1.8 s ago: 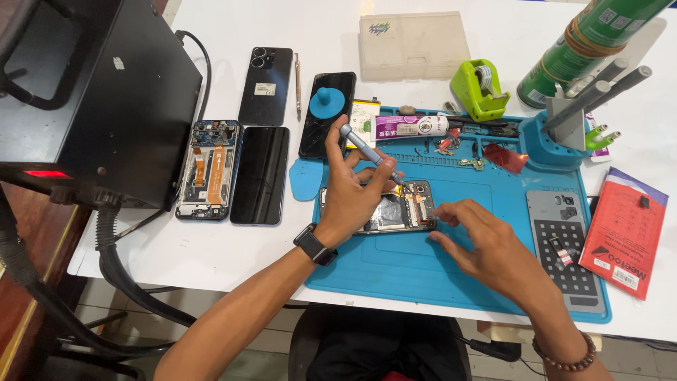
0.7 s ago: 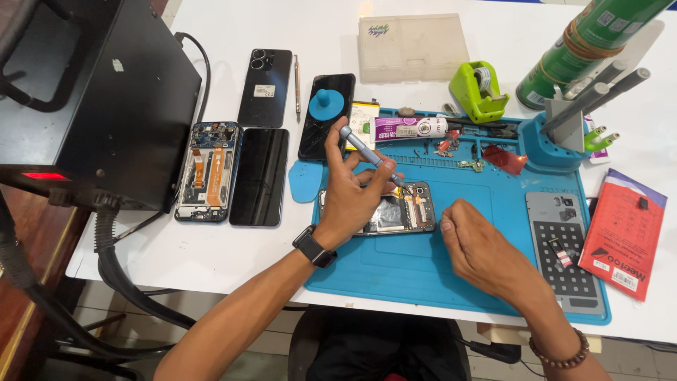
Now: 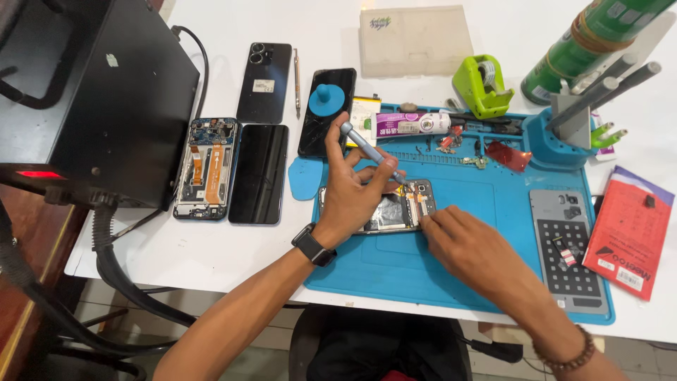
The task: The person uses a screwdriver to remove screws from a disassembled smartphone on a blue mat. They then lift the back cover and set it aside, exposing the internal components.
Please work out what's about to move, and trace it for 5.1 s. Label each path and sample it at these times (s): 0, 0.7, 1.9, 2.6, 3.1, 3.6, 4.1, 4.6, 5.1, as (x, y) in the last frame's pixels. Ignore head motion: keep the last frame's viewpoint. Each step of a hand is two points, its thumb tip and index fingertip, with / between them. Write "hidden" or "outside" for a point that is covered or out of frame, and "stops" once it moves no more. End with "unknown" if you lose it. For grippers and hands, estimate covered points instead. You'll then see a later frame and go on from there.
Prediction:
blue-grey precision screwdriver: (370, 151) (402, 174) (402, 181) (401, 179) (403, 180) (403, 178) (374, 164) (367, 150) (303, 132)
opened smartphone with Meetoo screen film: (381, 206) (381, 206) (381, 206) (381, 206) (381, 206) (381, 206) (381, 206) (381, 206) (369, 215)
left hand: (393, 163)/(347, 114) (419, 196)/(392, 131) (421, 200)/(391, 141) (419, 198)/(388, 139) (421, 200)/(389, 141) (421, 199)/(389, 139) (398, 175)/(354, 128) (388, 162)/(340, 111) (316, 135)/(321, 112)
right hand: (435, 243)/(426, 219) (443, 234)/(445, 223) (435, 236)/(433, 221) (435, 235)/(433, 222) (435, 236)/(431, 223) (434, 237)/(431, 221) (430, 240)/(426, 222) (485, 188)/(494, 187) (397, 254)/(377, 172)

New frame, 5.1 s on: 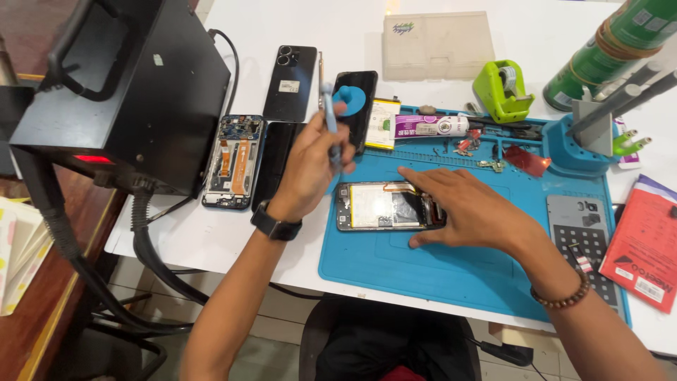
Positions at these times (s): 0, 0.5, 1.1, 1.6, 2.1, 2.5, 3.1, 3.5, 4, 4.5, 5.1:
blue-grey precision screwdriver: (331, 127) (342, 163) (371, 181) (486, 256) (481, 220) (406, 101) (407, 134) (420, 142) (419, 155) (423, 255) hidden
opened smartphone with Meetoo screen film: (390, 206) (411, 210) (450, 185) (491, 169) (483, 143) (476, 135) (476, 153) (485, 146) (469, 149) (440, 213) (440, 219)
grey phone-shaped screw plate with black grid: (581, 249) (581, 249) (581, 249) (581, 249) (581, 249) (581, 249) (581, 249) (581, 249) (581, 249) (606, 261) (617, 258)
left hand: (343, 130)/(348, 109) (366, 193)/(347, 180) (414, 211)/(395, 197) (467, 227)/(453, 239) (506, 235)/(471, 209) (450, 125)/(439, 110) (448, 156)/(437, 148) (457, 167)/(431, 160) (429, 178)/(404, 169) (411, 231)/(399, 234) (428, 244)/(402, 231)
right hand: (415, 248)/(400, 168) (440, 248)/(424, 181) (475, 200)/(506, 146) (519, 158)/(471, 144) (529, 134)/(462, 119) (520, 127)/(455, 118) (521, 143)/(461, 139) (529, 138)/(464, 128) (570, 124)/(516, 144) (488, 252)/(477, 175) (484, 261)/(482, 187)

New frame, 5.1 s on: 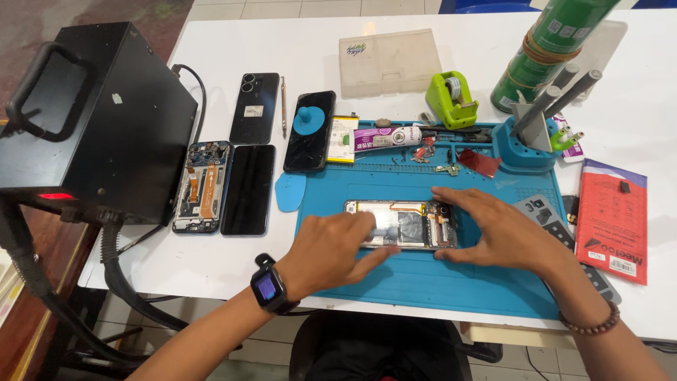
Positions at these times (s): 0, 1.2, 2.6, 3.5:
blue-grey precision screwdriver: hidden (553, 117) (566, 127) (566, 127)
purple and white glue tube: (570, 146) hidden (578, 139) (442, 178)
grey phone-shaped screw plate with black grid: (563, 246) (551, 256) stops
left hand: (384, 250)/(360, 240) (436, 146)/(436, 122) (411, 158)/(410, 136) (421, 210)/(426, 183)
right hand: (441, 261)/(433, 190) (538, 123)/(545, 123) (571, 144)/(583, 140) (427, 223)/(429, 217)

